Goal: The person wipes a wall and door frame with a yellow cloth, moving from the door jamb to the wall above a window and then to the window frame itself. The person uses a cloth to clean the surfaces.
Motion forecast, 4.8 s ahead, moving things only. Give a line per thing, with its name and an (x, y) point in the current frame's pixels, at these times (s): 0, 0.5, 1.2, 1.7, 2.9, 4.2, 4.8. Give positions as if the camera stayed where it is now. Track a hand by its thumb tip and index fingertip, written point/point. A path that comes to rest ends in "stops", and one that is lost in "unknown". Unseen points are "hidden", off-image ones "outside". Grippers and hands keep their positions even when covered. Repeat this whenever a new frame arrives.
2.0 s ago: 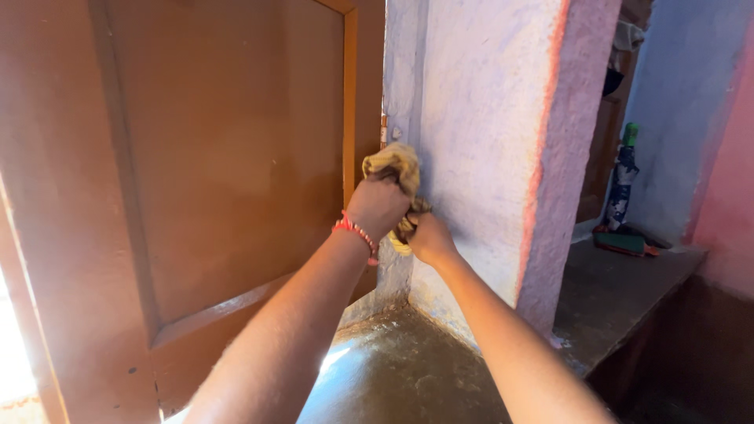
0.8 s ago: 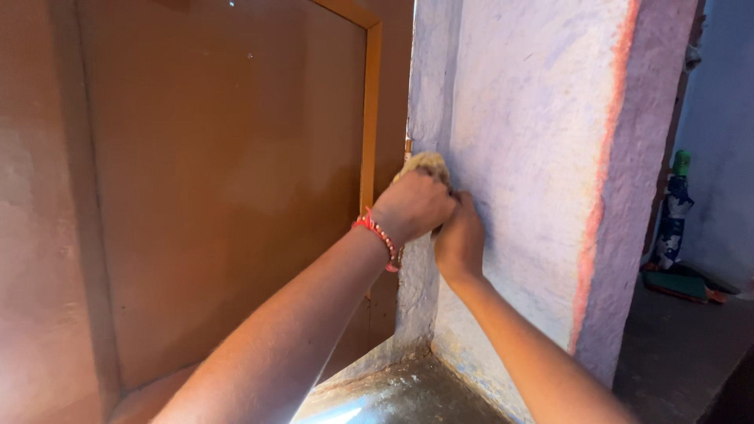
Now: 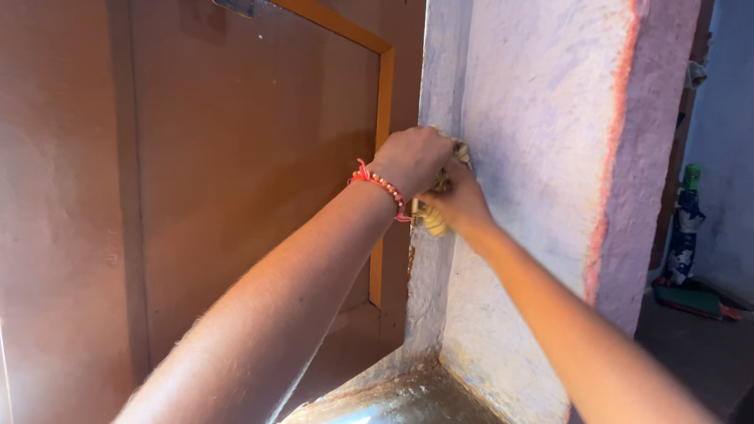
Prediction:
yellow striped cloth: (441, 188) (441, 251) (444, 205) (424, 220) (423, 275) (434, 355) (419, 298)
left hand: (432, 164)/(432, 159) (413, 131)/(412, 133) (414, 126)/(417, 102) (413, 128)/(417, 105) (412, 160)/(426, 117) (400, 174)/(425, 130) (405, 178)/(426, 134)
right hand: (421, 196)/(432, 163) (452, 221)/(447, 214) (458, 187)/(448, 171) (425, 214)/(447, 179) (433, 295)/(444, 241) (441, 325)/(438, 329) (429, 266)/(420, 254)

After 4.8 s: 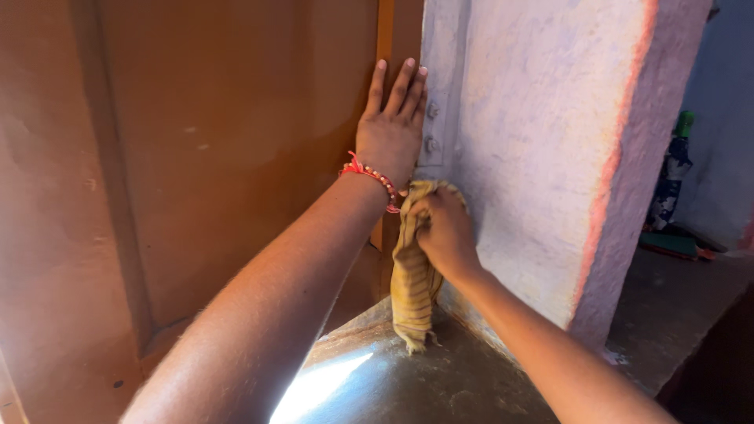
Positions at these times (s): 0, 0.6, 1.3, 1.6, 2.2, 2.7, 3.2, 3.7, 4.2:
yellow striped cloth: (415, 259) (432, 231) (415, 312) (421, 300) (453, 248) (421, 272) (450, 113) (450, 194) (431, 287)
left hand: (402, 134)/(425, 86) (401, 136)/(427, 89) (399, 137)/(421, 90) (399, 140)/(419, 91) (389, 141)/(417, 93) (394, 141)/(419, 94) (415, 136)/(412, 118) (426, 181)/(438, 148) (407, 233)/(430, 207)
right hand: (425, 226)/(416, 215) (454, 214)/(443, 205) (425, 318)/(425, 307) (426, 293)/(427, 298) (438, 277)/(435, 258) (436, 264)/(425, 256) (436, 112)/(425, 83) (447, 191)/(449, 142) (433, 266)/(439, 219)

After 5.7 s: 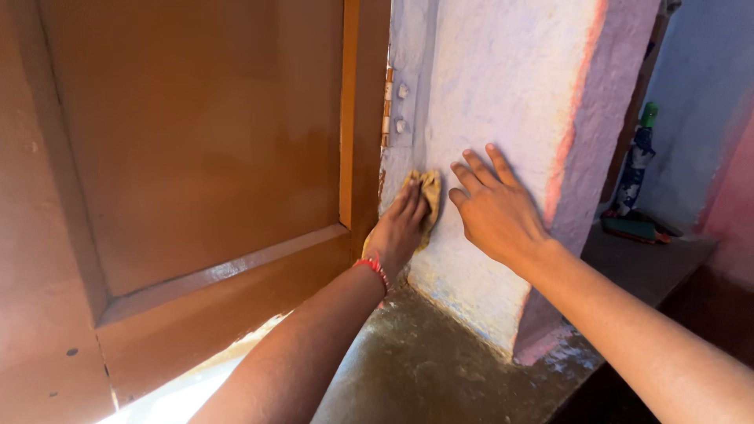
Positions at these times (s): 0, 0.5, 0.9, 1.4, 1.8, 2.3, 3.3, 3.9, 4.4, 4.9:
yellow striped cloth: (424, 206) (431, 224) (419, 224) (417, 257) (412, 264) (373, 259) (381, 309) (424, 257) (401, 283) (423, 304)
left hand: (410, 235)/(417, 203) (424, 219)/(418, 208) (394, 251)/(398, 237) (386, 288)/(401, 272) (392, 252)/(397, 244) (380, 292)/(387, 282) (398, 283)/(398, 278) (441, 223)/(438, 188) (413, 228)/(413, 226) (401, 222)/(403, 220)
right hand: (473, 208)/(460, 194) (465, 207)/(456, 181) (468, 209)/(457, 188) (471, 219)/(460, 203) (467, 224)/(459, 210) (468, 228)/(462, 216) (470, 234)/(464, 224) (438, 232)/(442, 214) (420, 271)/(419, 265) (433, 287)/(430, 279)

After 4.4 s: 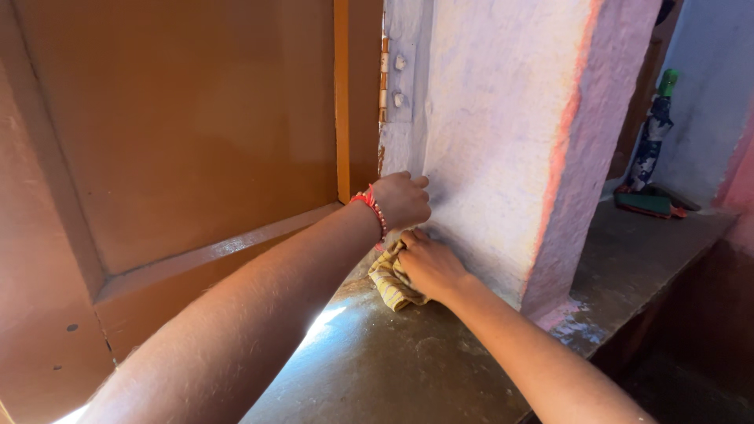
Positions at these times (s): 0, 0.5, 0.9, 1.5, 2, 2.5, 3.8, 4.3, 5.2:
yellow striped cloth: (395, 278) (418, 299) (399, 276) (452, 305) (399, 268) (422, 298) (410, 291) (490, 332) (552, 296)
left hand: (405, 221)/(405, 219) (393, 214)/(395, 213) (406, 207)/(402, 209) (399, 206)/(394, 207) (404, 199)/(397, 201) (403, 204)/(396, 207) (395, 211)/(396, 206) (390, 218)/(391, 215) (494, 288)/(497, 220)
right hand: (413, 265)/(413, 259) (427, 280)/(425, 274) (413, 251)/(401, 246) (447, 296)/(449, 289) (409, 259)/(402, 252) (436, 295)/(419, 289) (429, 288)/(422, 289) (486, 313)/(458, 310) (545, 231)/(516, 217)

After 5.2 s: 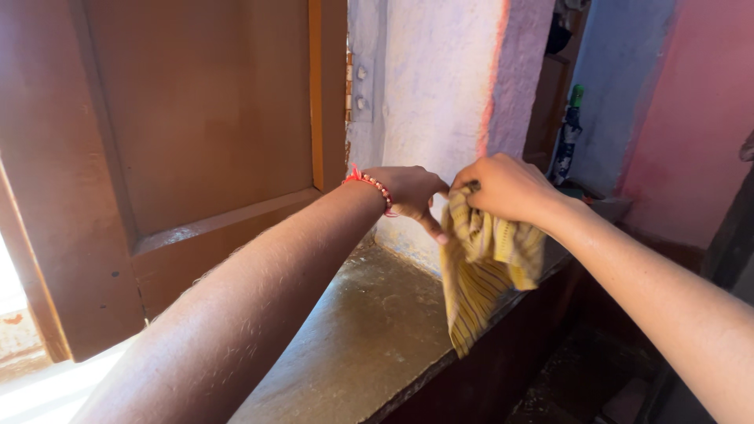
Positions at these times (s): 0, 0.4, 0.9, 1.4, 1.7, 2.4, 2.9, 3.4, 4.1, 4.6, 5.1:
yellow striped cloth: (483, 253) (454, 227) (468, 215) (445, 167) (429, 137) (436, 87) outside outside outside outside outside
left hand: (438, 248)/(442, 197) (448, 182)/(446, 173) (471, 166)/(472, 151) (448, 151)/(447, 119) (418, 108)/(417, 88) (418, 69)/(420, 51) outside outside outside outside outside
right hand: (477, 202)/(455, 192) (474, 194)/(471, 167) (472, 193)/(486, 143) (471, 143)/(469, 114) (446, 135)/(441, 88) (453, 71)/(451, 42) outside outside outside outside outside

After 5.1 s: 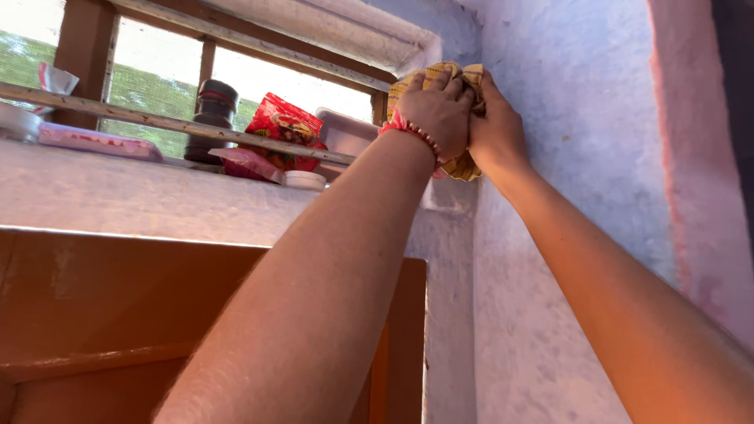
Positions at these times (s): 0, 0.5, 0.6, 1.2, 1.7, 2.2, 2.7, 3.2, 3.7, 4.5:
yellow striped cloth: (454, 112) (436, 105) (433, 103) (405, 92) (406, 64) (426, 76) (364, 54) (361, 44) (237, 7) outside
left hand: (463, 125)/(471, 86) (423, 101)/(442, 71) (424, 93)/(436, 66) (386, 69)/(391, 37) (341, 52)/(331, 43) (324, 39)/(315, 25) (306, 5)/outside (328, 42)/outside outside outside
right hand: (468, 110)/(482, 69) (455, 74)/(453, 59) (454, 69)/(455, 50) (402, 35)/(398, 17) (424, 34)/(424, 24) (440, 28)/(445, 40) outside outside outside outside

